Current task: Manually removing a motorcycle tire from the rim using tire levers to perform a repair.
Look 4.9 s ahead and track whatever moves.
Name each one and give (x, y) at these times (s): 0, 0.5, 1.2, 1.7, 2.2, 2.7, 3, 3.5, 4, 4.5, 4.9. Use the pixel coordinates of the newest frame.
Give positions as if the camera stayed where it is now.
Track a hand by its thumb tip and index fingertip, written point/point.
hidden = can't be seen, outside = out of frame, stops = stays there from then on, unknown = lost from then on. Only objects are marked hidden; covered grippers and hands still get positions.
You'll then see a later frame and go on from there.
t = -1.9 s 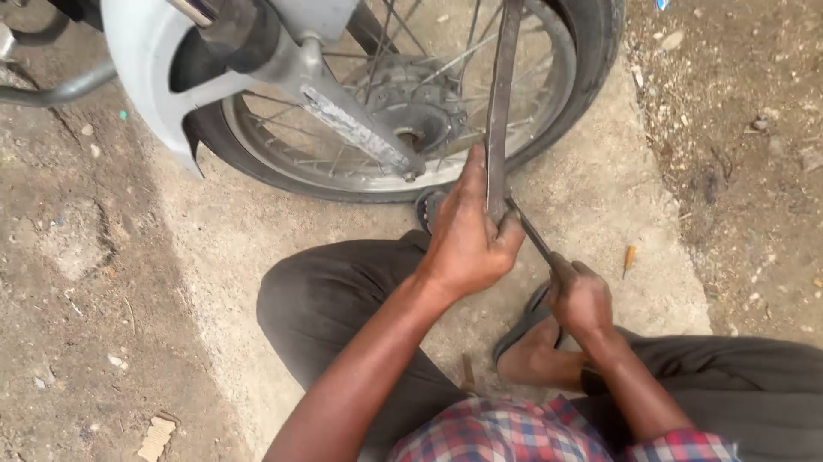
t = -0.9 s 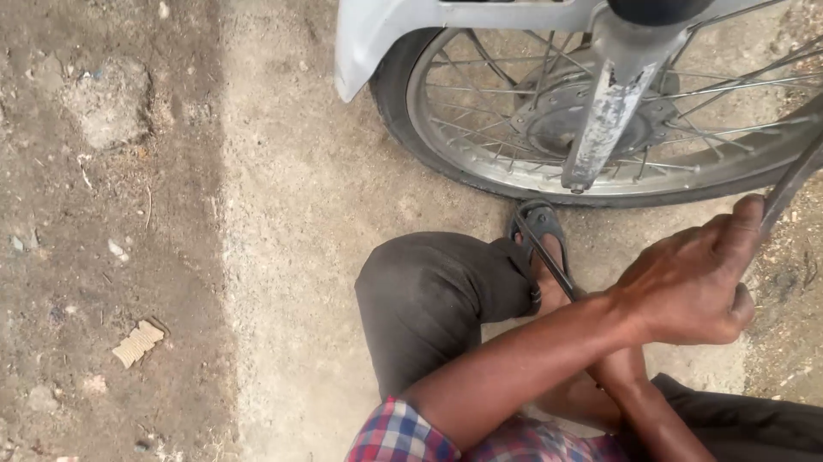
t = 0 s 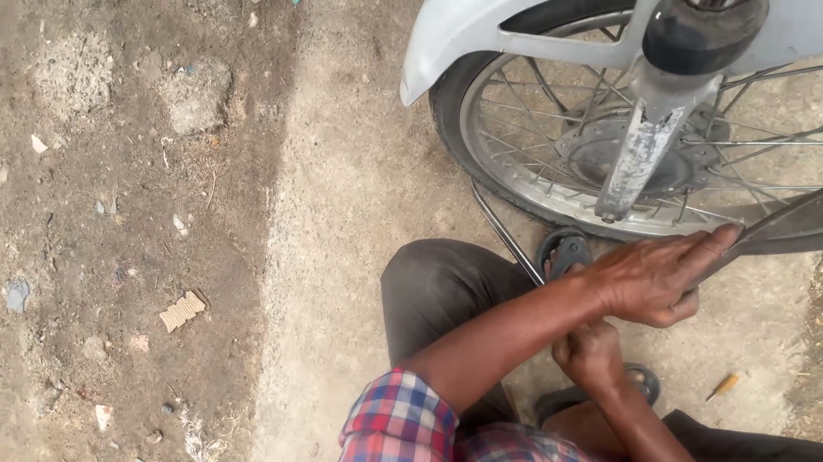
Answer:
dark flat tire lever with looped end: (779, 227) (767, 215) (733, 233) (748, 227) (761, 224) (738, 199) (749, 185) (752, 207) (764, 204) (774, 193) (718, 190)
shiny steel tire lever: (521, 257) (600, 331) (481, 194) (475, 226) (594, 225) (548, 222) (746, 345) outside outside outside outside
left hand: (687, 301)/(734, 225) (677, 292)/(706, 219) (644, 292)/(659, 243) (653, 282)/(682, 238) (670, 289)/(694, 236) (661, 265)/(683, 229) (672, 272)/(685, 214) (708, 282)/(705, 231) (731, 293)/(721, 262) (747, 298)/(726, 255) (670, 270)/(666, 238)
right hand: (545, 314)/(552, 284) (625, 382)/(631, 362) (517, 261)/(520, 230) (529, 298)/(537, 264) (629, 328)/(643, 287) (575, 332)/(593, 284) outside/(738, 437) outside outside outside outside

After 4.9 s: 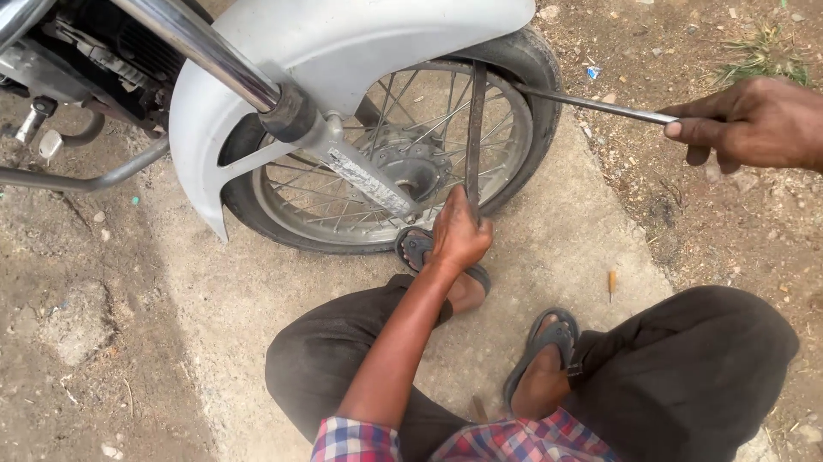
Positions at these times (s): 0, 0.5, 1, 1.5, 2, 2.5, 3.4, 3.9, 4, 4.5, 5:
dark flat tire lever with looped end: (473, 148) (478, 128) (473, 115) (467, 121) (472, 120) (467, 132) (457, 129) (467, 123) (467, 125) (484, 127) (473, 130)
shiny steel tire lever: (617, 110) (533, 170) (504, 180) (504, 177) (584, 195) (618, 177) (624, 168) (586, 203) (573, 207) (513, 214) (492, 243)
left hand: (484, 217)/(468, 197) (471, 193)/(454, 160) (475, 127)/(442, 89) (467, 131)/(451, 112) (472, 132)/(458, 105) (473, 132)/(462, 116) (465, 128)/(452, 118) (466, 129)/(455, 122) (465, 126)/(455, 120) (467, 126)/(457, 121) (468, 124)/(460, 127)
right hand: (675, 137)/(676, 123) (521, 229)/(523, 238) (490, 230)/(489, 243) (490, 226)/(491, 236) (604, 236)/(612, 227) (674, 197)/(670, 192) (628, 175)/(658, 199) (618, 247)/(608, 257) (594, 257)/(587, 270) (477, 263)/(474, 273) (470, 273)/(471, 286)

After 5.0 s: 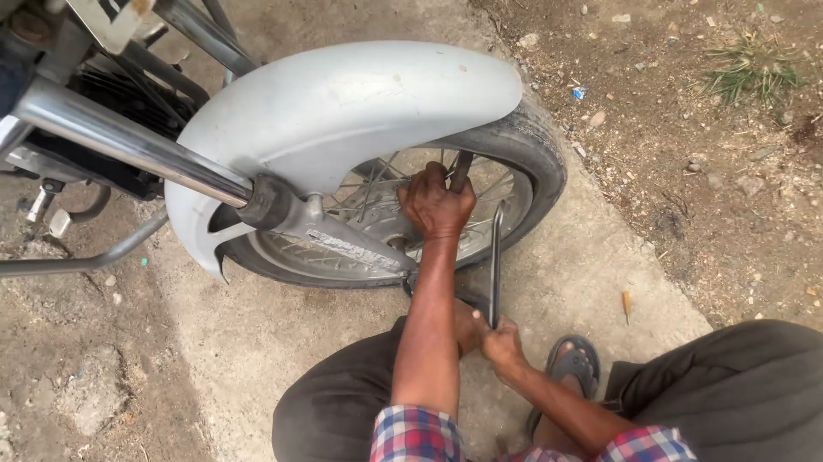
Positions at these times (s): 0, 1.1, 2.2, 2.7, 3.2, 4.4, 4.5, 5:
shiny steel tire lever: (495, 276) (622, 203) (587, 271) (559, 274) (493, 268) (605, 250) (597, 242) (591, 236)
left hand: (454, 170)/(445, 175) (470, 181)/(453, 174) (462, 174)/(448, 174) (458, 171)/(446, 173) (466, 172)/(454, 170) (470, 169)/(458, 180) (468, 169)/(457, 183) (476, 171)/(460, 190)
right hand: (475, 310)/(479, 321) (672, 212)/(678, 208) (618, 308)/(613, 327) (575, 312)/(566, 330) (481, 300)/(468, 319) (634, 257)/(639, 265) (630, 257)/(633, 266) (612, 239)/(622, 240)

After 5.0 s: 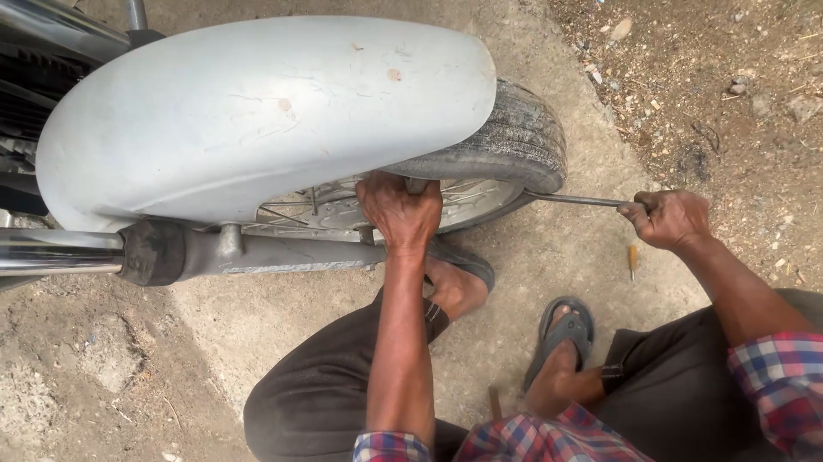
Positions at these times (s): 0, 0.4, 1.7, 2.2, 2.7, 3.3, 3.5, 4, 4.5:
dark flat tire lever with looped end: (415, 186) (412, 181) (435, 169) (427, 167) (430, 169) (430, 166) (428, 167) (422, 191) (426, 194)
shiny steel tire lever: (595, 201) (572, 237) (558, 281) (581, 246) (588, 234) (582, 233) (577, 232) (576, 223) (556, 244)
left hand: (432, 162)/(415, 186) (422, 162)/(409, 175) (429, 173)/(416, 180) (425, 170)/(414, 181) (429, 172)/(419, 179) (431, 169)/(420, 176) (431, 170)/(420, 178) (425, 175)/(420, 192) (422, 181)/(415, 194)
right hand: (620, 206)/(634, 203) (592, 258)/(610, 294) (566, 310)/(570, 322) (602, 272)/(610, 286) (613, 252)/(626, 264) (608, 251)/(623, 266) (605, 249)/(619, 260) (597, 227)/(608, 231) (569, 257)/(584, 269)

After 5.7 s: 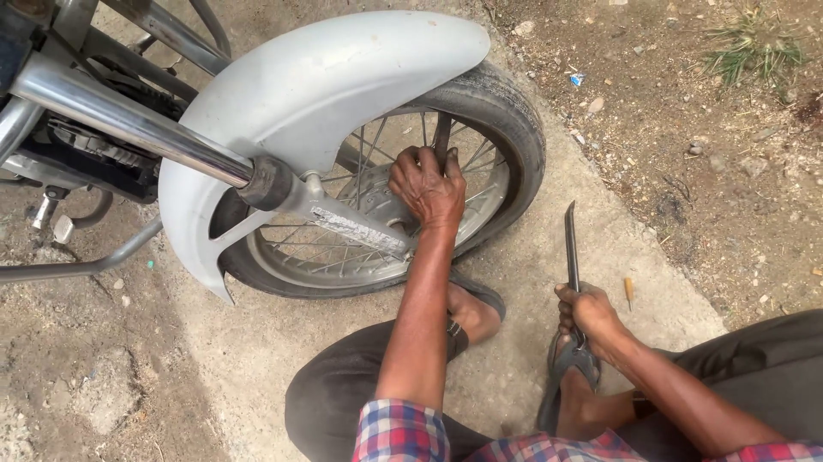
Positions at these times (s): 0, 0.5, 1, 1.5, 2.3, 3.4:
dark flat tire lever with looped end: (441, 141) (451, 144) (465, 149) (446, 150) (519, 289) (597, 215)
shiny steel tire lever: (572, 267) (561, 254) (553, 258) (555, 257) (583, 257) (722, 197)
left hand: (451, 156)/(434, 154) (460, 160)/(449, 161) (475, 156)/(477, 164) (458, 176)/(456, 173) (524, 264)/(527, 269) (571, 229)/(564, 222)
right hand: (556, 287)/(563, 300) (550, 271)/(549, 280) (543, 278)/(544, 289) (546, 273)/(549, 285) (571, 260)/(568, 264) (707, 211)/(687, 211)

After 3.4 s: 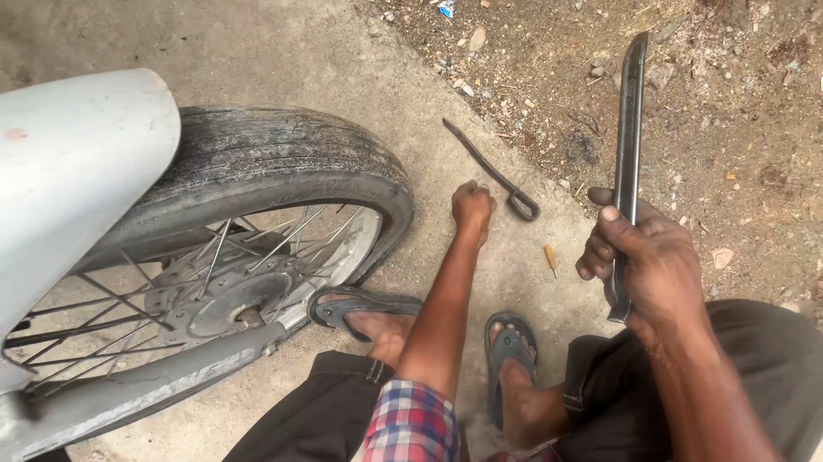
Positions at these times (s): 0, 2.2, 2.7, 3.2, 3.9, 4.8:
shiny steel tire lever: (626, 180) hidden (543, 264) (506, 248) (516, 206) (442, 269)
spoked motorcycle wheel with tire: (234, 295) (257, 298) (203, 324) (245, 271) (240, 279) (257, 278)
left hand: (486, 190)/(479, 180) (261, 270)/(306, 237) (181, 318)/(203, 266) (378, 224)/(319, 172) (400, 231)/(345, 200) (395, 230)/(352, 189)

